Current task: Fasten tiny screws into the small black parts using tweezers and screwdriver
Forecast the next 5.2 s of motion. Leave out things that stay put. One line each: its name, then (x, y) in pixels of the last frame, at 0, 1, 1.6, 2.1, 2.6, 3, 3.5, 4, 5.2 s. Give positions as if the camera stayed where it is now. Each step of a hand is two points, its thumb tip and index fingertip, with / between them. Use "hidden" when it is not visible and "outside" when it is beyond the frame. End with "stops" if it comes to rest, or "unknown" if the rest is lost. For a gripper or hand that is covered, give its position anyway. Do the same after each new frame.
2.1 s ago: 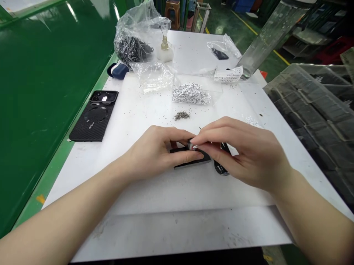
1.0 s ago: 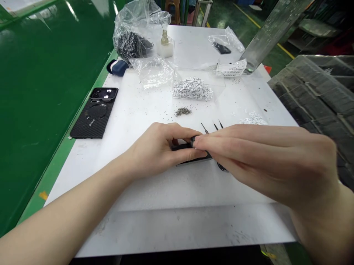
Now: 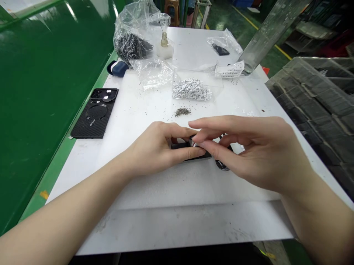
black tweezers: (232, 159) (232, 159) hidden outside (286, 92) (287, 90) hidden hidden (217, 101)
small black plastic part: (193, 141) (196, 146) (196, 144) (193, 144) (191, 148) (194, 146) (195, 146) (195, 146) (197, 149)
left hand: (205, 152)/(209, 148) (204, 154)/(212, 151) (204, 153)/(210, 148) (195, 152)/(208, 145) (192, 150)/(205, 144) (191, 151)/(211, 142) (199, 153)/(210, 149) stops
right hand: (210, 142)/(193, 124) (221, 134)/(223, 130) (323, 60)/(290, 56) (278, 82)/(263, 91) (249, 120)/(244, 121) (248, 119)/(244, 122) (261, 59)/(256, 60) (267, 45)/(250, 59) (197, 113)/(193, 109)

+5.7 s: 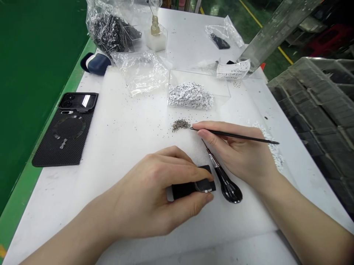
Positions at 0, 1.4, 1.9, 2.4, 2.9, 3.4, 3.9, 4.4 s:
black tweezers: (235, 135) (305, 151) (289, 164) (282, 163) (284, 170) (282, 165) (277, 170) (305, 163)
small black plastic part: (204, 185) (196, 168) stops
left hand: (208, 196)/(216, 189) (201, 179)/(209, 170) (203, 180)/(210, 179) (203, 180)/(208, 180) (202, 179)/(210, 178) (205, 179)/(209, 178) (205, 180)/(206, 183) (203, 180)/(214, 172)
right hand: (200, 134)/(195, 127) (241, 165)/(234, 161) (226, 176)/(225, 175) (225, 174)/(221, 172) (225, 177)/(222, 176) (229, 175)/(226, 176) (229, 176)/(225, 179) (243, 175)/(237, 178)

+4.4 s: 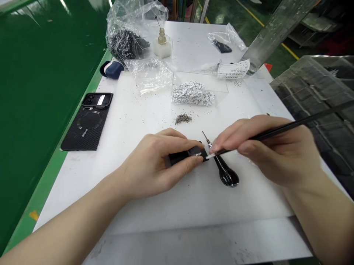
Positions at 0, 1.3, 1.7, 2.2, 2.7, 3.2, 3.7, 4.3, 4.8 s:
black tweezers: (277, 131) (245, 166) (254, 153) (254, 154) (252, 155) (252, 153) (250, 154) (253, 151) (256, 132)
left hand: (200, 160)/(210, 155) (201, 154)/(196, 164) (203, 156)/(207, 155) (203, 157)/(208, 157) (204, 158)/(209, 153) (203, 156)/(209, 153) (202, 156)/(208, 152) (201, 156)/(207, 150) (200, 162)/(199, 167)
right hand: (231, 150)/(224, 151) (202, 189)/(199, 189) (219, 182)/(210, 178) (217, 183)/(210, 180) (215, 183)/(208, 179) (219, 184)/(209, 178) (215, 183)/(208, 178) (218, 176)/(213, 175) (223, 145)/(217, 145)

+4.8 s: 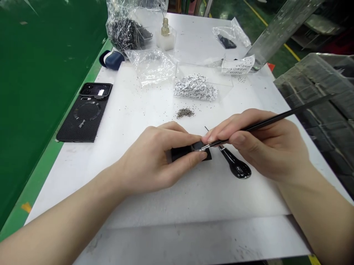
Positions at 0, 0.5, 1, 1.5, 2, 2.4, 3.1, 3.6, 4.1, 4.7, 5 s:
black tweezers: (265, 122) (267, 124) (266, 124) (268, 123) (271, 124) (271, 126) (296, 102) (238, 114) (238, 115) (236, 115) (260, 108)
left hand: (202, 156)/(200, 161) (204, 156)/(201, 160) (204, 157)/(208, 158) (203, 157)/(204, 160) (204, 157)/(205, 160) (204, 158)/(206, 160) (203, 155)/(212, 150) (204, 155)/(214, 149) (205, 155)/(214, 150) (205, 155)/(214, 153) (202, 155)/(214, 149)
right hand: (228, 137)/(222, 137) (226, 142)/(221, 141) (226, 142)/(223, 141) (226, 140)/(221, 140) (228, 140)/(222, 138) (227, 142)/(222, 141) (232, 106)/(227, 108) (207, 117)/(202, 113) (206, 117)/(201, 114) (206, 117)/(200, 114) (218, 110)/(212, 109)

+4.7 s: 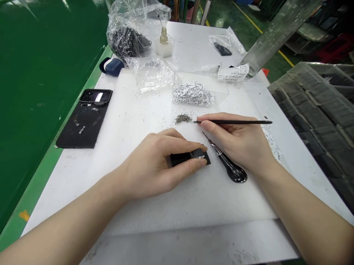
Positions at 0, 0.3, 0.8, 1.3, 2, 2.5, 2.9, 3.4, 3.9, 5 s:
black tweezers: (232, 122) (254, 117) (269, 150) (261, 153) (261, 152) (261, 149) (261, 143) (259, 141) (237, 116) (263, 133)
left hand: (203, 162)/(212, 159) (201, 161)/(212, 155) (201, 158)/(205, 159) (200, 158)/(201, 164) (201, 158)/(200, 164) (202, 159)/(199, 163) (201, 159)/(197, 166) (201, 159)/(199, 164) (199, 156)/(207, 150) (199, 159)/(211, 154)
right hand: (204, 124)/(199, 120) (215, 118)/(209, 117) (224, 157)/(216, 154) (220, 160)/(214, 156) (220, 159)/(213, 157) (222, 158)/(214, 154) (220, 154)/(213, 154) (220, 153)/(216, 152) (206, 118)/(202, 118) (223, 148)/(216, 145)

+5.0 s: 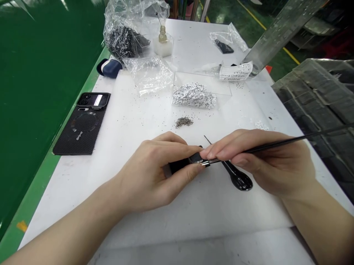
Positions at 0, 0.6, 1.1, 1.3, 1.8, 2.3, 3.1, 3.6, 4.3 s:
black tweezers: (274, 144) (270, 147) (268, 145) (268, 145) (265, 143) (262, 144) (260, 146) (264, 148) (307, 144)
left hand: (201, 168)/(214, 163) (203, 167)/(208, 169) (202, 168)/(207, 170) (203, 168)/(207, 168) (203, 168)/(207, 168) (202, 170)/(206, 170) (203, 169)/(204, 173) (203, 170)/(203, 175) (203, 169)/(211, 159)
right hand: (228, 157)/(221, 156) (225, 162)/(217, 157) (224, 160)/(218, 157) (225, 160)/(218, 157) (228, 158)/(222, 157) (227, 157)/(221, 158) (227, 157)/(220, 156) (225, 160)/(219, 159) (251, 139)/(245, 133)

